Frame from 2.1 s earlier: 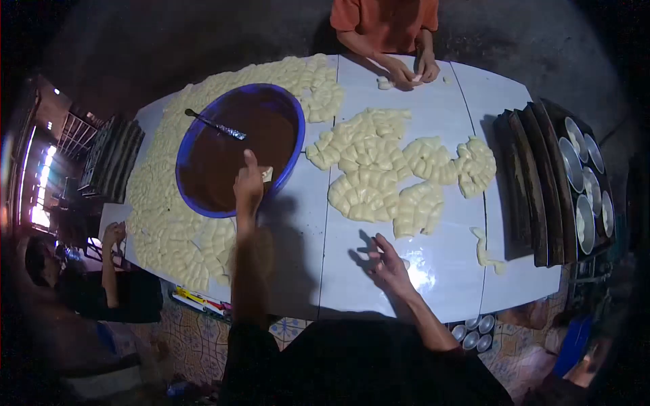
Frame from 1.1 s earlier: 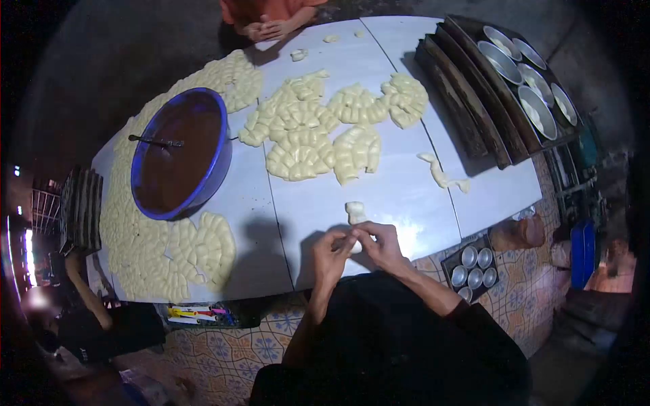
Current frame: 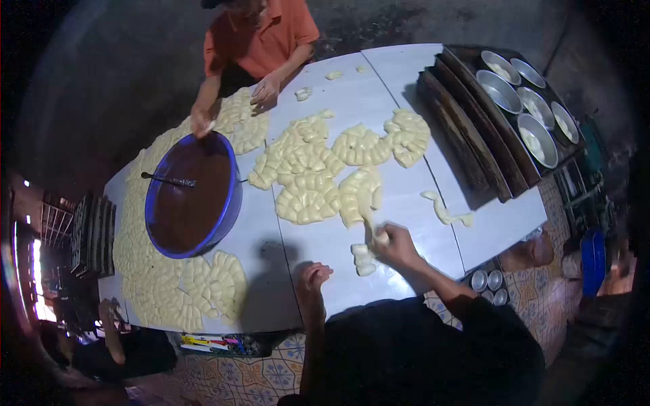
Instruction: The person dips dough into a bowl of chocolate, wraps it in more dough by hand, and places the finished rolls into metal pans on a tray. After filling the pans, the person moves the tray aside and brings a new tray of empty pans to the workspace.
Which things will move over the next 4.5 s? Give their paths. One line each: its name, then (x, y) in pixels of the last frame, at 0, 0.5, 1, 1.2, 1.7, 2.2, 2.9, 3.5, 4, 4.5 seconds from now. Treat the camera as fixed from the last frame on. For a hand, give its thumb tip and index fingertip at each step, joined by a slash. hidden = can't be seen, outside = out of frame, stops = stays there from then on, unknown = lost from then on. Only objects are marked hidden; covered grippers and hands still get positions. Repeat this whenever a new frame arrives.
small dough piece: (380, 236) (360, 260) (248, 211) (218, 210) (308, 254) (343, 274) (377, 253) (377, 253) hidden hidden
small dough piece: hidden hidden hidden hidden hidden hidden hidden (375, 195) (346, 283) (317, 250)
left hand: (322, 271)/(322, 266) (359, 264)/(355, 256) (218, 215)/(240, 208) (210, 187)/(223, 197) (290, 252)/(294, 247) (338, 277)/(338, 269) (343, 290)/(336, 281) (341, 299)/(339, 292) (336, 285)/(332, 273) (260, 261)/(286, 241)
right hand: (374, 244)/(380, 240) (363, 245)/(356, 243) (324, 289)/(313, 231) (320, 271)/(318, 225) (319, 252)/(317, 254) (342, 274)/(338, 266) (386, 279)/(387, 257) (378, 200)/(380, 193) (339, 283)/(336, 271) (323, 278)/(314, 231)

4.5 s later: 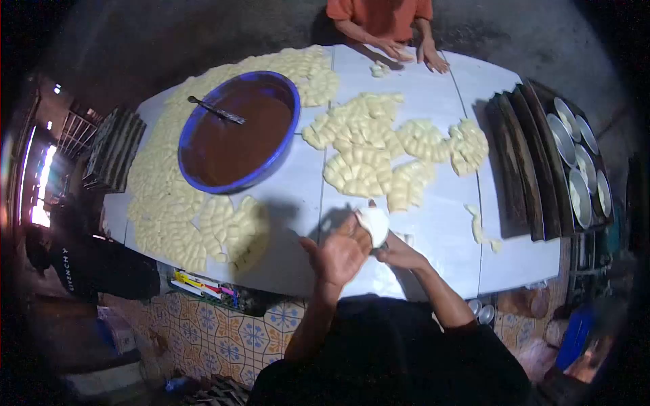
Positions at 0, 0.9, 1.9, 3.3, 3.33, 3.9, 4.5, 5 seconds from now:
cluster of filled dough rolls: (405, 240) (405, 240) (405, 240) (561, 142) stops
small dough piece: (373, 224) (355, 215) (378, 254) hidden hidden hidden hidden hidden
long dough strip: (478, 228) (478, 228) (478, 228) (478, 228) (478, 228) (479, 233) (489, 303) hidden
small dough piece: hidden hidden hidden hidden hidden hidden (450, 234) (406, 271)
small dough piece: hidden hidden hidden hidden hidden hidden (483, 215) (469, 219)
left hand: (311, 218)/(345, 206) (347, 221)/(346, 211) (363, 270)/(343, 247) (495, 247)/(496, 238) (491, 247)/(492, 238) (482, 246)/(487, 232) (445, 228)/(446, 227) (397, 258)/(407, 249)
right hand: (371, 255)/(369, 205) (362, 222)/(357, 216) (380, 263)/(363, 229) (571, 131)/(561, 127) (570, 132)/(560, 128) (526, 277)/(524, 267) (500, 289)/(491, 285) (471, 228)/(468, 222)

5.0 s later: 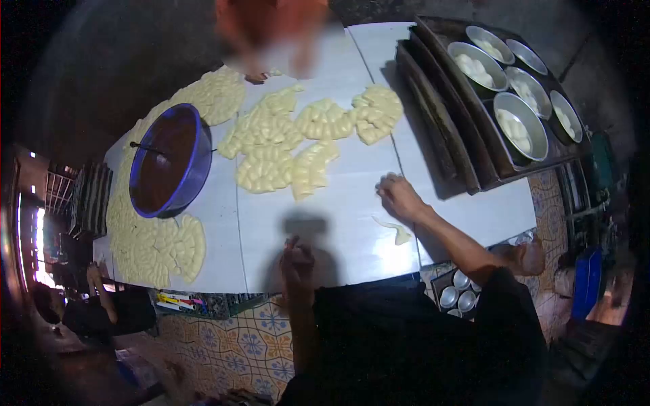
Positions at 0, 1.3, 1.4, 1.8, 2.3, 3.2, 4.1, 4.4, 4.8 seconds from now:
small dough piece: (301, 255) (195, 209) (178, 182) (165, 174) (219, 229) (279, 233) hidden hidden hidden
small dough piece: (381, 188) (329, 215) (329, 215) (329, 215) (329, 215) (329, 215) (243, 240) (208, 189) (177, 179)
left hand: (284, 243)/(299, 233) (176, 207)/(195, 202) (164, 180)/(180, 180) (151, 169)/(180, 173) (233, 235)/(233, 223) (238, 244)/(240, 234) (233, 242)/(236, 237) (173, 190)/(190, 177) (160, 138)/(171, 139)
right hand: (383, 197)/(378, 191) (212, 229)/(218, 205) (218, 227)/(222, 203) (235, 207)/(239, 196) (241, 239)/(233, 224) (292, 242)/(287, 228) (223, 232)/(223, 225) (225, 223)/(235, 192) (236, 215)/(247, 192)

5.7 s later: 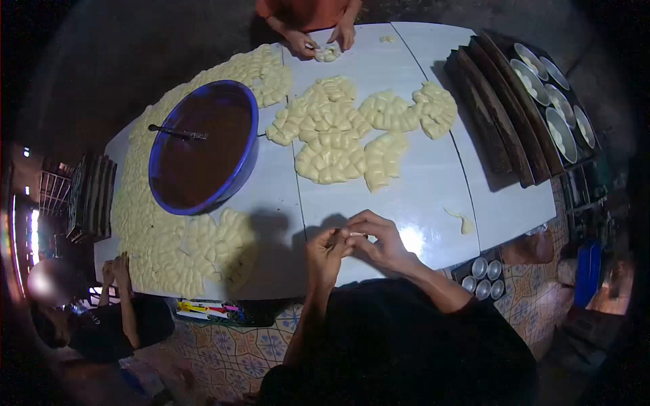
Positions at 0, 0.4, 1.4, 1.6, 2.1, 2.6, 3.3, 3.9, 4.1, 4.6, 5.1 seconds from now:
small dough piece: (348, 238) (371, 261) (374, 217) stops
small dough piece: (466, 225) (466, 225) (428, 223) (371, 226) (325, 194) (235, 148) (344, 229) (376, 217) (376, 227) stops
small dough piece: hidden hidden hidden hidden hidden hidden hidden hidden hidden (364, 185) (327, 236)
left hand: (344, 231)/(347, 230) (365, 251)/(346, 221) (361, 239)/(364, 232) (368, 232)/(367, 223) (242, 207)/(301, 180) (235, 142)/(231, 151) (338, 235)/(337, 224) (346, 242)/(339, 227) (326, 232)/(323, 224) (328, 229)/(328, 223) (331, 239)/(331, 232)
right hand: (354, 235)/(349, 226) (369, 251)/(358, 257) (430, 233)/(430, 220) (371, 232)/(369, 215) (336, 234)/(326, 186) (335, 205)/(332, 180) (349, 230)/(343, 218) (378, 226)/(366, 212) (381, 208)/(372, 198) (361, 196)/(364, 192) (334, 230)/(329, 222)

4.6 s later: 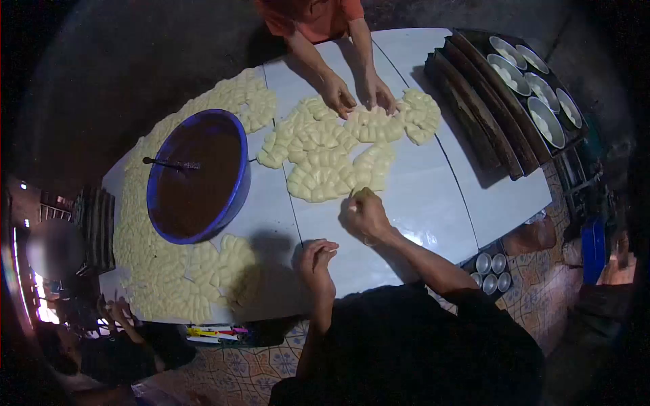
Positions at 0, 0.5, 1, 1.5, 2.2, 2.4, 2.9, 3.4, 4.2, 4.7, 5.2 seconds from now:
small dough piece: (354, 200) (323, 253) (271, 195) (257, 203) (342, 257) (361, 263) (387, 235) stops
small dough piece: hidden hidden hidden hidden hidden hidden hidden (366, 194) (316, 263) (350, 245) (342, 254)
small dough piece: hidden hidden hidden hidden hidden hidden hidden hidden (441, 201) (423, 200) (423, 200)
left hand: (323, 246)/(324, 240) (326, 256)/(326, 250) (227, 202)/(257, 188) (230, 190)/(260, 194) (341, 250)/(343, 251) (358, 261)/(350, 252) (327, 251)/(327, 244) (327, 246)/(330, 240) (325, 258)/(323, 257) (338, 259)/(329, 230) (325, 252)/(332, 243)
right hand: (352, 211)/(356, 207) (328, 247)/(323, 241) (326, 245)/(316, 203) (324, 220)/(320, 206) (350, 255)/(345, 249) (361, 253)/(358, 247) (397, 236)/(392, 225) (366, 202)/(366, 200) (446, 192)/(440, 186) (348, 254)/(340, 236) (327, 260)/(317, 241)

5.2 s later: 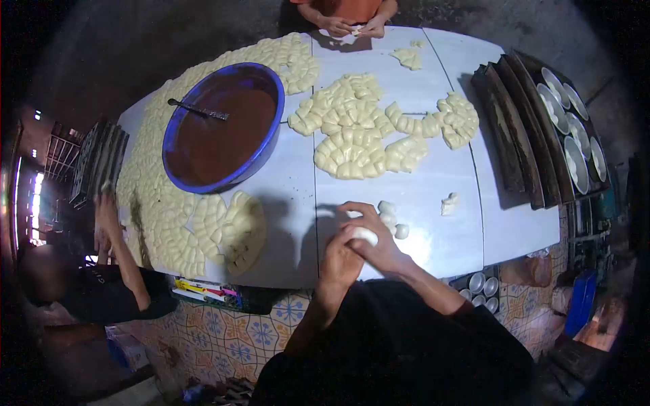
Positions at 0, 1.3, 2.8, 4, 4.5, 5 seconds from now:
small dough piece: (365, 236) (352, 216) hidden (402, 212) stops
small dough piece: (449, 203) (449, 203) (384, 225) (335, 186) (362, 229) (374, 259)
left hand: (345, 231)/(354, 223) (352, 225)/(353, 214) (371, 232)/(368, 217) (278, 166)/(314, 170) (356, 232)/(360, 225) (366, 246)/(356, 228)
right hand: (351, 240)/(343, 217) (363, 227)/(358, 217) (383, 224)/(379, 213) (353, 198)/(346, 187) (366, 224)/(365, 217) (369, 250)/(354, 228)

